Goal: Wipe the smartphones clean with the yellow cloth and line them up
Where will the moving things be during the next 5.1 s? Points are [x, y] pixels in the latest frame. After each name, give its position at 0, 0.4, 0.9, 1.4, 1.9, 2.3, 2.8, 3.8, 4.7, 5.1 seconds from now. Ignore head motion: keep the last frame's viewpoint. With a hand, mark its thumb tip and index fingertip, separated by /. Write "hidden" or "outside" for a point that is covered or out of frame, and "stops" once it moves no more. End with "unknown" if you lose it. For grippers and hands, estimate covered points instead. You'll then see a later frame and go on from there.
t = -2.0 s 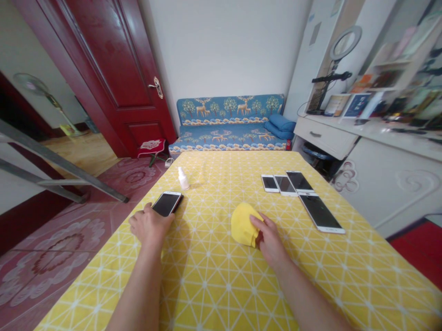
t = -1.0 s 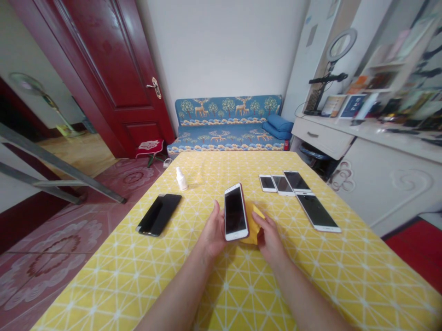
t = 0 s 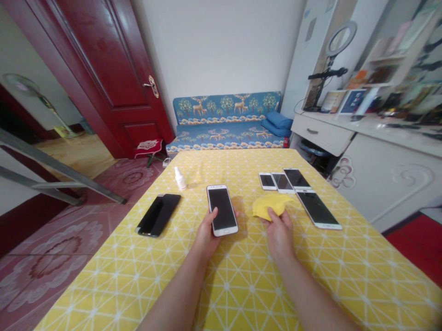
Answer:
yellow cleaning cloth: [269, 205] [242, 217] [224, 228] [255, 200] [222, 233] [226, 231] [255, 201] [233, 217] [233, 225] [269, 213]
white smartphone in red case: [222, 210] [228, 213] [230, 207] [248, 237] [233, 212] [246, 221] [245, 234] [241, 232] [241, 236] [246, 236]
left hand: [219, 207]/[228, 203] [221, 208]/[234, 207] [222, 211]/[237, 215] [243, 226]/[256, 227] [222, 210]/[239, 224] [232, 216]/[244, 223] [237, 220]/[254, 224] [235, 218]/[246, 226] [236, 219]/[245, 224] [238, 224]/[252, 222]
right hand: [268, 208]/[272, 204] [242, 226]/[241, 218] [239, 230]/[227, 227] [263, 213]/[256, 199] [238, 242]/[223, 232] [242, 232]/[227, 227] [262, 216]/[252, 201] [249, 221]/[237, 208] [248, 222]/[234, 212] [269, 212]/[262, 205]

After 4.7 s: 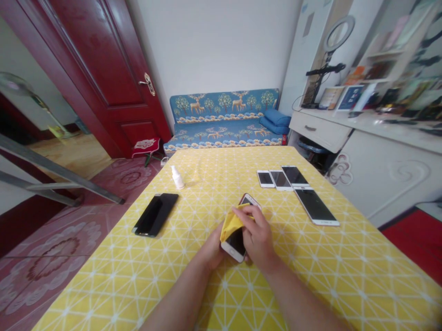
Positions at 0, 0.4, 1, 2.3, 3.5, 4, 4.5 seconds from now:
yellow cleaning cloth: [231, 223] [267, 211] [268, 216] [214, 241] [211, 243] [218, 290] [218, 290]
white smartphone in red case: [239, 234] [244, 234] [237, 231] [207, 212] [198, 213] [236, 208] [255, 209]
left hand: [234, 217]/[243, 223] [236, 222]/[250, 221] [229, 220]/[238, 207] [207, 209]/[225, 209] [192, 207]/[205, 198] [231, 217]/[225, 197] [241, 223]/[240, 206]
right hand: [246, 221]/[232, 210] [267, 210]/[260, 203] [266, 209]/[262, 204] [229, 244]/[212, 241] [221, 252]/[211, 250] [234, 223]/[249, 199] [257, 223]/[262, 207]

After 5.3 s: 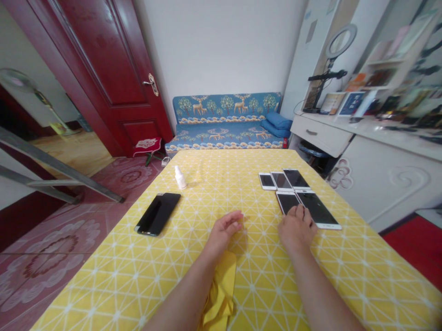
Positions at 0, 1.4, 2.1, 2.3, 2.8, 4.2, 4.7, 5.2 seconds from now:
yellow cleaning cloth: [220, 290] [220, 235] [243, 217] [252, 214] [263, 204] [211, 245] [238, 218] [212, 254]
black smartphone: [160, 213] [166, 205] [176, 201] [206, 212] [218, 222] [222, 207] [229, 247] [226, 215]
left hand: [242, 223]/[243, 216] [170, 214]/[153, 203] [189, 205]/[172, 196] [202, 207]/[205, 207] [211, 212]/[227, 210] [199, 209]/[228, 223] [220, 216]/[245, 226] [205, 210]/[233, 223]
right hand: [289, 217]/[292, 206] [221, 249]/[222, 233] [248, 215]/[247, 216] [261, 208]/[260, 206] [265, 209]/[262, 201] [220, 256]/[201, 252] [250, 224]/[235, 208] [220, 248]/[208, 247]

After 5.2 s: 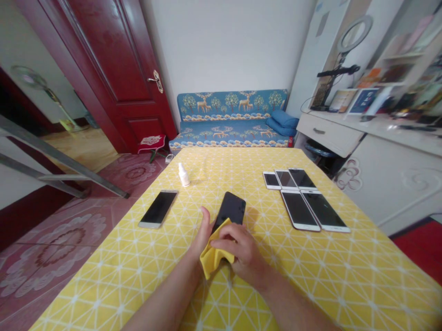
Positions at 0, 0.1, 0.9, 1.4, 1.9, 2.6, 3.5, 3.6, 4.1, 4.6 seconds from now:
yellow cleaning cloth: [215, 252] [222, 245] [245, 221] [224, 246] [223, 246] [234, 223] [210, 269] [220, 270] stops
black smartphone: [230, 213] [239, 215] [224, 219] [231, 213] [236, 215] [220, 225] [207, 214] [218, 212] [260, 211] [265, 204]
left hand: [208, 208]/[237, 221] [214, 211]/[240, 225] [215, 210]/[226, 211] [226, 214]/[229, 206] [219, 214]/[246, 223] [215, 217]/[229, 214] [208, 206]/[206, 197] [216, 211]/[210, 198] [238, 224]/[233, 204] [237, 222]/[237, 212]
right hand: [222, 247]/[211, 245] [230, 238]/[217, 236] [251, 224]/[240, 216] [232, 248]/[228, 242] [229, 242]/[223, 238] [244, 225]/[232, 214] [222, 253]/[217, 252] [231, 230]/[230, 219] [264, 214]/[264, 201] [258, 217]/[256, 205]

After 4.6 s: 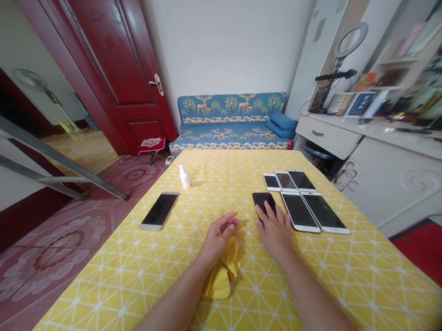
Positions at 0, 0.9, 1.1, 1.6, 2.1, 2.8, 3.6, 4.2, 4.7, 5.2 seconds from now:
yellow cleaning cloth: [222, 274] [222, 274] [220, 272] [211, 276] [226, 243] [258, 219] [232, 232] [251, 219] [236, 224] [229, 232]
black smartphone: [265, 206] [278, 207] stops
gold smartphone: [160, 211] [160, 211] [160, 211] [167, 204] [190, 203] [225, 214] [225, 211] [244, 239] [239, 245] [244, 220]
left hand: [238, 224]/[238, 214] [232, 221]/[233, 211] [202, 209]/[205, 200] [172, 208]/[155, 203] [197, 205]/[186, 195] [215, 207]/[232, 207] [219, 211]/[232, 212] [235, 226]/[252, 226] [233, 223]/[250, 236] [229, 217]/[244, 234]
right hand: [258, 219]/[257, 206] [257, 212]/[257, 205] [220, 265]/[219, 243] [215, 287]/[207, 271] [229, 243]/[223, 243] [264, 214]/[264, 213] [236, 230]/[235, 227] [257, 213]/[253, 208] [242, 228]/[234, 225] [231, 241]/[220, 237]

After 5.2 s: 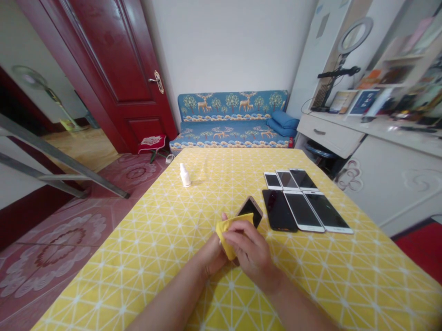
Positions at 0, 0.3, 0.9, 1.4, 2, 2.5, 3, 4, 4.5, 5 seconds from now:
yellow cleaning cloth: [230, 232] [247, 216] [226, 240] [232, 234] [260, 214] [246, 219] [233, 228] [250, 218] [220, 237] [225, 227]
gold smartphone: [245, 219] [242, 242] [236, 215] [245, 218] [239, 233] [233, 220] [212, 205] [224, 205] [226, 228] [227, 255]
left hand: [229, 216]/[245, 233] [236, 223]/[255, 235] [224, 216]/[238, 227] [227, 215]/[244, 228] [232, 227]/[252, 231] [228, 218]/[230, 207] [215, 212]/[210, 201] [227, 214]/[228, 204] unknown
right hand: [232, 240]/[221, 236] [254, 217]/[244, 209] [222, 254]/[213, 258] [234, 232]/[226, 230] [265, 207]/[261, 209] [247, 217]/[247, 218] [236, 225]/[238, 227] [255, 215]/[252, 215] [224, 241]/[212, 231] [230, 228]/[224, 206]

